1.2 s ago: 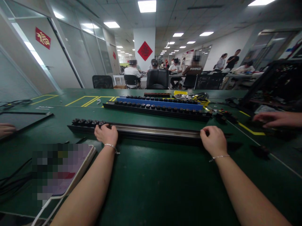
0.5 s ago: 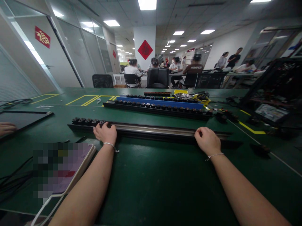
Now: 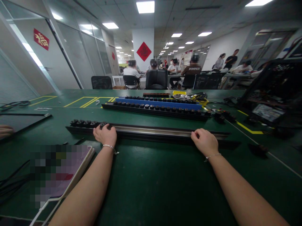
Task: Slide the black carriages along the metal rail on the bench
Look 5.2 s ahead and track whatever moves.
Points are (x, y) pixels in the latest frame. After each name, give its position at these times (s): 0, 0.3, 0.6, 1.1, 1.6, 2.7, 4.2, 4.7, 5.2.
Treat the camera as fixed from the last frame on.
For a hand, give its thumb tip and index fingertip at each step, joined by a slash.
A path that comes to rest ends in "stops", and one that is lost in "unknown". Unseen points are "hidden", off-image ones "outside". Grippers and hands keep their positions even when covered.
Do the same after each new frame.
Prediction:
small black rail carriage: (107, 126) (107, 126) (108, 126) (109, 126) (110, 126) (114, 126) (119, 126) (122, 127) (124, 126)
left hand: (112, 128)/(108, 125) (112, 128)/(109, 125) (114, 128)/(111, 125) (114, 128)/(113, 125) (115, 128)/(115, 126) (116, 127)/(110, 126) (121, 127)/(115, 125) (124, 128)/(119, 125) (126, 128)/(121, 126)

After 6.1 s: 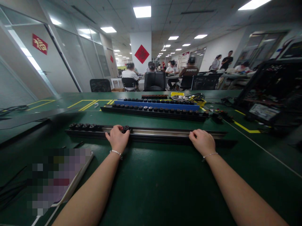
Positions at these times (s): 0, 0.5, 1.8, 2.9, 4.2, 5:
small black rail carriage: (126, 129) (127, 130) (131, 130) (135, 131) (143, 130) (145, 131)
left hand: (127, 130)/(122, 128) (128, 131)/(124, 128) (132, 131)/(128, 129) (136, 132)/(133, 131) (140, 135)/(140, 131) (141, 136)/(142, 132)

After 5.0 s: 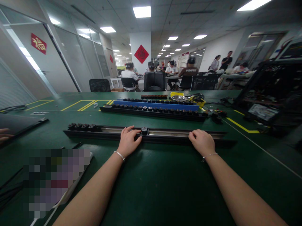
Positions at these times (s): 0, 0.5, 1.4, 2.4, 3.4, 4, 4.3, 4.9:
small black rail carriage: (144, 131) (146, 131) (148, 131) (150, 131) (152, 134) (154, 134) (156, 133) (158, 133)
left hand: (141, 136)/(141, 132) (142, 138)/(142, 132) (144, 140)/(145, 132) (145, 141)/(147, 133) (145, 141)/(149, 135) (147, 143)/(151, 136) stops
right hand: (190, 133)/(192, 140) (190, 133)/(193, 140) (190, 133)/(192, 140) (192, 135)/(193, 140) (194, 135)/(194, 141) (164, 136)/(163, 134) (153, 135)/(155, 130) (156, 135)/(157, 130)

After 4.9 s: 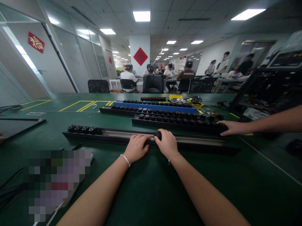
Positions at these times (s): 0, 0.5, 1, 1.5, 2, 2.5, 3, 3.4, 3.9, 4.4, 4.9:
small black rail carriage: (159, 135) (162, 135) (166, 134) (171, 134) (172, 134) (174, 134) (176, 134) (177, 134) stops
left hand: (148, 145)/(151, 138) (147, 143)/(149, 140) (146, 142)/(146, 139) stops
right hand: (156, 136)/(158, 132) (160, 137)/(161, 132) (164, 136)/(164, 132) (168, 136)/(168, 132) (170, 136)/(169, 132) (172, 136)/(172, 132) (173, 136)/(173, 131) (174, 136)/(174, 131) (175, 136)/(175, 132) (176, 135)/(175, 132) (176, 136)/(177, 135)

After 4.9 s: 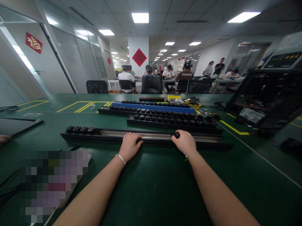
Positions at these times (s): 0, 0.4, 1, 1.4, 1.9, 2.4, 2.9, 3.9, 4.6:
small black rail carriage: (177, 134) (180, 135) (182, 135) (185, 135) (188, 135) (192, 135) (195, 135) (199, 135) (202, 135)
right hand: (174, 136)/(175, 135) (176, 136)/(177, 135) (179, 136)/(180, 136) (182, 136)/(182, 136) (185, 136)/(186, 136) (188, 137)/(190, 136) (190, 136)/(192, 136) (195, 136)/(197, 135) (196, 136)/(199, 136)

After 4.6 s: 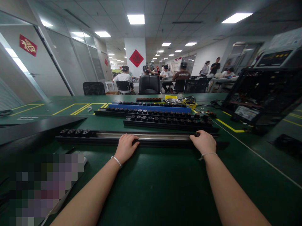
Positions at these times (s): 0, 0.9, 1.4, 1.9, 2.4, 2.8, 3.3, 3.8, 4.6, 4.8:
small black rail carriage: (198, 134) (202, 135) (204, 134) (206, 135) (208, 134) (209, 135) (212, 135) (214, 135) (216, 135) (217, 136)
right hand: (192, 135)/(195, 135) (195, 135)/(199, 134) (197, 135)/(201, 133) (199, 135)/(204, 134) (202, 135)/(206, 134) (202, 135)/(207, 135) (205, 134)/(210, 134) unknown

